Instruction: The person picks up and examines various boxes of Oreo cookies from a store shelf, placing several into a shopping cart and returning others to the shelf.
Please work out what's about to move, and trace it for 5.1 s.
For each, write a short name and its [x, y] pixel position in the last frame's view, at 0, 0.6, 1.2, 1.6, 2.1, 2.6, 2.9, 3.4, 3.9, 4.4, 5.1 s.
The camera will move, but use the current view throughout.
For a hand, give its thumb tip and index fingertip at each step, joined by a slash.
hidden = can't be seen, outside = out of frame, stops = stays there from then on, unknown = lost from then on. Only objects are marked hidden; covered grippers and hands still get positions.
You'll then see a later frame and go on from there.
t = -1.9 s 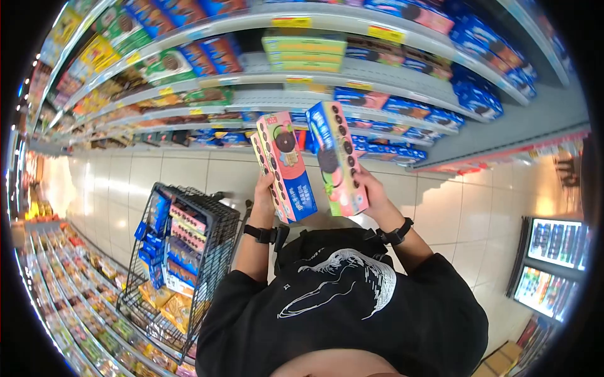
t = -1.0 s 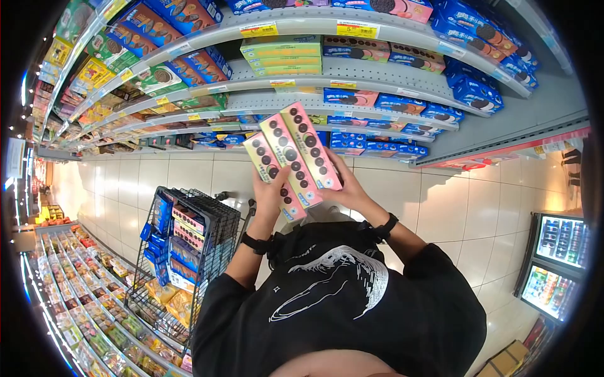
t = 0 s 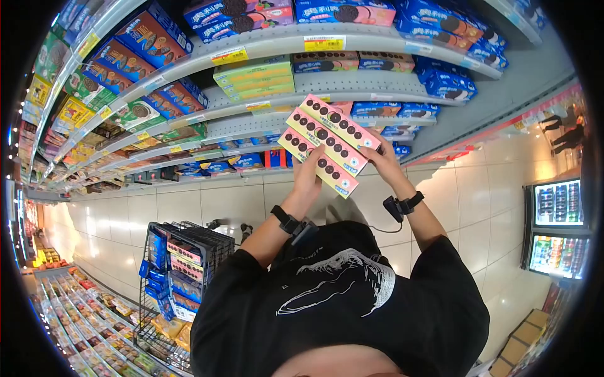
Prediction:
pink and green Oreo box: [342, 123] [327, 72] stops
pink and green Oreo box: [327, 141] [326, 126] [345, 110] [397, 76] [386, 72] [379, 69] [379, 70] [378, 69] [392, 74] stops
pink and green Oreo box: [317, 163] [324, 145] [344, 130] [358, 123] [359, 127] [355, 126] [350, 132] [273, 186] [334, 130] [365, 111] [384, 100]
left hand: [323, 148]/[312, 141] [327, 132]/[312, 128] [347, 115]/[331, 114] [365, 112]/[350, 108] [366, 115]/[349, 109] [360, 115]/[349, 111] [357, 120]/[342, 117] [284, 180]/[268, 173] [348, 128]/[329, 116] [378, 111]/[359, 101] [395, 101]/[378, 90]
right hand: [362, 149]/[361, 131] [350, 76]/[355, 54] [368, 121]/[359, 107] [422, 71]/[414, 72] [403, 72]/[401, 61] [383, 79]/[378, 53] [380, 83]/[376, 55] [376, 81]/[376, 53] [380, 47]/[380, 23] [365, 28]/[361, 15] [368, 29]/[366, 14]

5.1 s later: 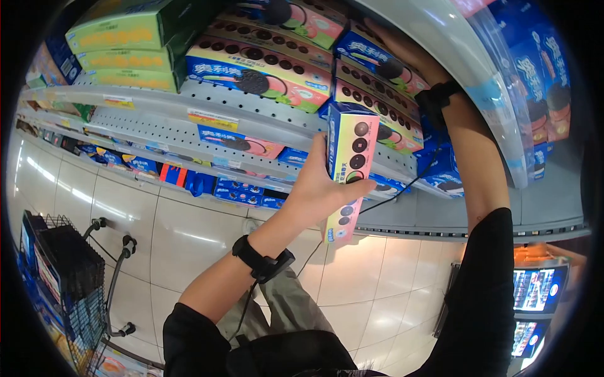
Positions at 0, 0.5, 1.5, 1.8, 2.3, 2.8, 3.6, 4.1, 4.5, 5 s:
pink and green Oreo box: [350, 172] [352, 171] [338, 170] [319, 174] [304, 176] [284, 171] [268, 139] [376, 83] [391, 76] [386, 69]
left hand: [375, 186]/[346, 145] [381, 184]/[352, 146] [364, 182]/[335, 136] [347, 190]/[317, 140] [331, 193]/[301, 146] [312, 188]/[282, 141] [271, 125]/[261, 117] [330, 132]/[307, 94] [320, 134]/[317, 104] [313, 136]/[307, 109]
right hand: [380, 28]/[386, 9] [431, 63]/[417, 72] [389, 62]/[400, 50] [389, 65]/[389, 44] [295, 6]/outside [306, 13]/outside [284, 132]/[281, 62] [411, 120]/[403, 77] [425, 103]/[417, 73] [398, 92]/[392, 54]

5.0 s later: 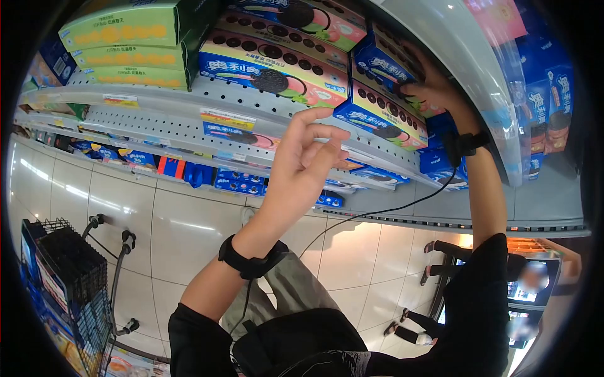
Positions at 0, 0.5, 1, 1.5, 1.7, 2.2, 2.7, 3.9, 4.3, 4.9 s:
pink and green Oreo box: hidden hidden hidden [53, 283] [53, 283] [53, 283] [53, 283] [53, 282] [52, 278] [42, 286]
blue and brown cookie box: hidden hidden hidden [57, 324] [57, 324] [57, 324] [53, 310] [59, 320] stops
left hand: [337, 142]/[330, 114] [328, 151]/[325, 114] [256, 232]/[255, 196] outside unknown
right hand: [405, 91]/[401, 53] [399, 76]/[403, 44] [418, 105]/[428, 79] [225, 337]/[214, 322] [137, 361]/[134, 356] [60, 313]/[60, 306] [63, 316]/[58, 301] [54, 291]/[40, 271] [57, 296]/[40, 268] unknown

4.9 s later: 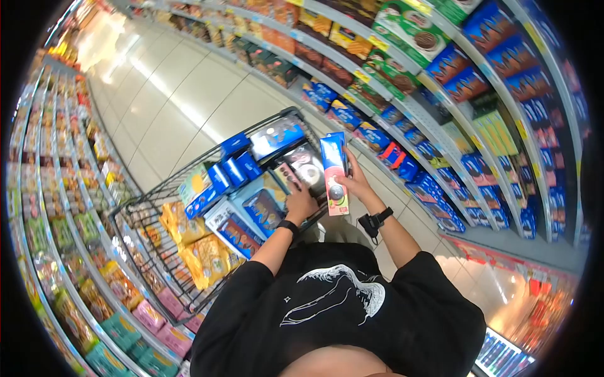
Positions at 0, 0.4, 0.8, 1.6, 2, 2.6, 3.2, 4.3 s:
pink and green Oreo box: [334, 174] [411, 205] [471, 232] [510, 224] [516, 214] [517, 211] [518, 219] [510, 221]
pair of pink and yellow Oreo boxes: [290, 181] [287, 174] [442, 195] [507, 215] [508, 209] [508, 211] [501, 211] [502, 215]
left hand: [312, 200]/[302, 183] [304, 187]/[301, 181] [443, 216]/[450, 209] [504, 223]/[510, 204] [510, 214]/[511, 192] [513, 216]/[511, 201] [507, 217]/[505, 207] [507, 219]/[504, 209]
right hand: [335, 179]/[343, 147] [416, 211]/[428, 185] [476, 242]/[489, 220] [505, 224]/[520, 227] [511, 213]/[525, 216] [518, 222]/[525, 213] [521, 233]/[527, 216] [519, 224]/[513, 216]

